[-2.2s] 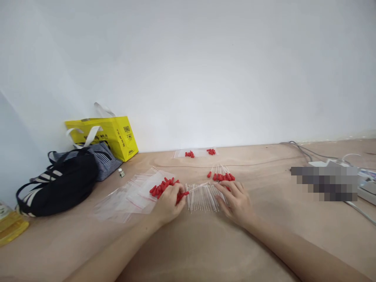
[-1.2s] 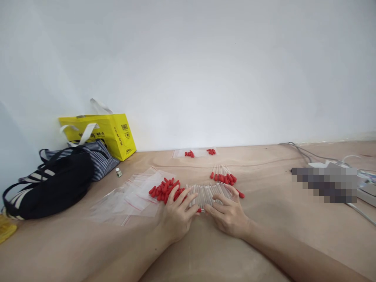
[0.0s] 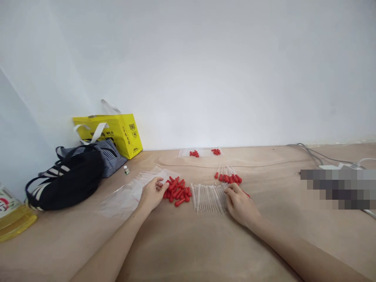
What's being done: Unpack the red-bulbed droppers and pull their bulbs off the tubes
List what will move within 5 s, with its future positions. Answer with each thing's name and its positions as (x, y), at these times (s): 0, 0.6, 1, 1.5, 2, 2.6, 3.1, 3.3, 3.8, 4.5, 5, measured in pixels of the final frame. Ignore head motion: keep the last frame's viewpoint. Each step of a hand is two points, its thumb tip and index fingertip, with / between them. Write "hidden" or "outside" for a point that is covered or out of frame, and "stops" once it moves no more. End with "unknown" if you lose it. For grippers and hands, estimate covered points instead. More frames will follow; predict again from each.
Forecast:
red rubber bulb: (216, 175) (216, 175) (214, 185) (209, 200) (208, 206) (208, 206) (213, 200) (213, 204) (214, 207) (246, 185) hidden
clear dropper tube: (219, 168) (219, 168) (217, 176) (215, 190) (209, 195) (202, 200) (204, 199) (206, 206) (208, 207) (199, 198) (210, 188)
left hand: (168, 184)/(165, 181) (209, 179)/(208, 178) (217, 173)/(214, 169) (204, 200)/(202, 195) (208, 210)/(213, 200) (201, 204)/(205, 202) (203, 196)/(206, 193) (207, 202)/(207, 203) (202, 206)/(205, 210) (194, 196)/(199, 198) (207, 194)/(207, 199)
right hand: (230, 194)/(224, 196) (229, 200)/(229, 205) (230, 198)/(230, 202) (219, 197)/(218, 205) (217, 202)/(215, 210) (211, 209)/(214, 212) (221, 202)/(220, 204) (222, 203)/(219, 204) (217, 206)/(213, 206) (245, 185)/(242, 186) (244, 183)/(247, 192)

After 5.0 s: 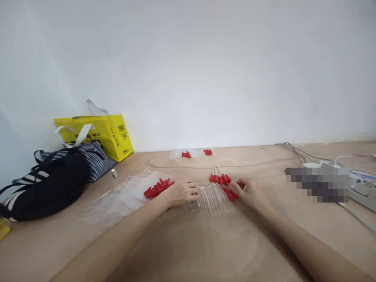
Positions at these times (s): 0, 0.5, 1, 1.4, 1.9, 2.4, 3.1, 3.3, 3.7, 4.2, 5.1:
red rubber bulb: hidden hidden hidden (229, 174) (232, 170) (228, 173) (204, 203) (202, 212) (209, 211) (228, 190) hidden
clear dropper tube: hidden hidden hidden hidden (226, 162) (221, 164) (195, 204) (196, 212) (193, 211) (187, 186) hidden
left hand: (197, 196)/(197, 201) (176, 202)/(186, 201) (190, 192)/(193, 195) (196, 193)/(194, 197) (190, 180)/(194, 180) (194, 198)/(197, 193) (190, 204)/(194, 203) (190, 212)/(191, 212) (185, 210)/(186, 214) (187, 189)/(188, 190) (192, 215)/(196, 196)
right hand: (233, 183)/(236, 192) (228, 178)/(232, 180) (227, 176)/(230, 181) (230, 174)/(231, 180) (235, 173)/(235, 176) (231, 175)/(232, 179) (204, 206)/(203, 204) (203, 212)/(201, 211) (216, 211)/(213, 214) (233, 185)/(235, 189) (229, 175)/(233, 181)

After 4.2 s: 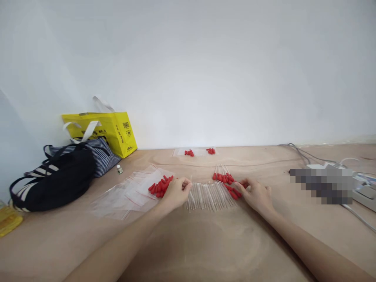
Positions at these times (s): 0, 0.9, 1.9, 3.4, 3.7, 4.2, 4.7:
red rubber bulb: hidden hidden (210, 209) (230, 189) hidden hidden hidden
clear dropper tube: hidden hidden (204, 210) hidden (194, 189) hidden hidden
left hand: (190, 186)/(191, 187) (195, 211)/(199, 193) (203, 211)/(206, 207) unknown
right hand: (236, 183)/(238, 187) (231, 173)/(235, 180) (215, 211)/(208, 205) (231, 186)/(235, 189) (238, 180)/(238, 188) (231, 173)/(235, 179) (227, 169)/(232, 174)

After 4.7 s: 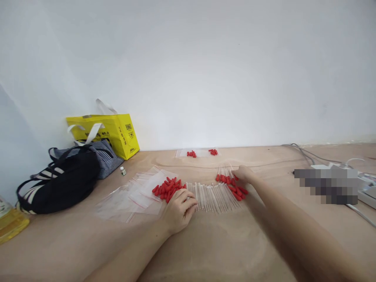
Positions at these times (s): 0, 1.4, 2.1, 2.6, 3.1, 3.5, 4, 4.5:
red rubber bulb: hidden (215, 214) (233, 187) hidden hidden hidden hidden hidden
clear dropper tube: hidden (208, 213) (200, 187) (192, 189) hidden hidden hidden hidden
red rubber bulb: hidden hidden hidden hidden hidden hidden (218, 204) (221, 212)
left hand: (196, 205)/(198, 206) (201, 208)/(200, 211) (198, 187)/(198, 189) (187, 186)/(189, 186) (188, 186)/(187, 187) (199, 203)/(203, 195) (207, 204)/(209, 205) (205, 206)/(206, 209)
right hand: (230, 170)/(235, 175) (217, 214)/(217, 214) (233, 181)/(236, 184) (236, 174)/(238, 179) unknown

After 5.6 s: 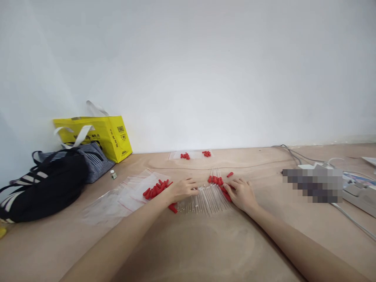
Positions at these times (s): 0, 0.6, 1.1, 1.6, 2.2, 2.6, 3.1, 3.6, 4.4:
red rubber bulb: hidden hidden hidden hidden (205, 210) (204, 215) (206, 219) (225, 189) hidden
clear dropper tube: hidden hidden hidden hidden (200, 211) (198, 215) (200, 217) (181, 192) (188, 191)
left hand: (195, 191)/(196, 195) (195, 188)/(199, 193) (194, 204)/(193, 191) (184, 201)/(186, 195) (194, 207)/(198, 206) (191, 212)/(194, 213) (193, 215)/(196, 215) (179, 194)/(181, 197) (186, 192)/(186, 188)
right hand: (226, 185)/(225, 188) (228, 181)/(226, 185) (218, 177)/(223, 180) (218, 171)/(222, 176) (204, 210)/(204, 212) (203, 215)/(206, 215) (210, 219)/(209, 218) (227, 184)/(227, 190) (231, 173)/(231, 176)

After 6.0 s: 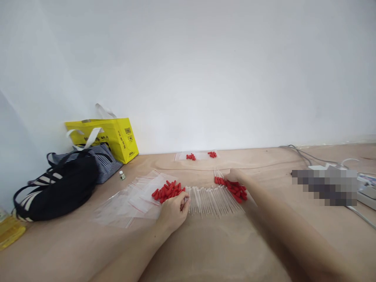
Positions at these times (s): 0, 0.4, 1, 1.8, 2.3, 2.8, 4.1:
red rubber bulb: hidden (229, 179) (217, 209) (234, 192) hidden hidden hidden
clear dropper tube: hidden (226, 171) (210, 208) (188, 195) (202, 189) hidden hidden
left hand: (187, 201)/(188, 202) (187, 200)/(188, 202) (207, 207)/(208, 205) (187, 197)/(189, 200) (202, 192)/(201, 184) (204, 194)/(204, 188) (209, 209)/(213, 201)

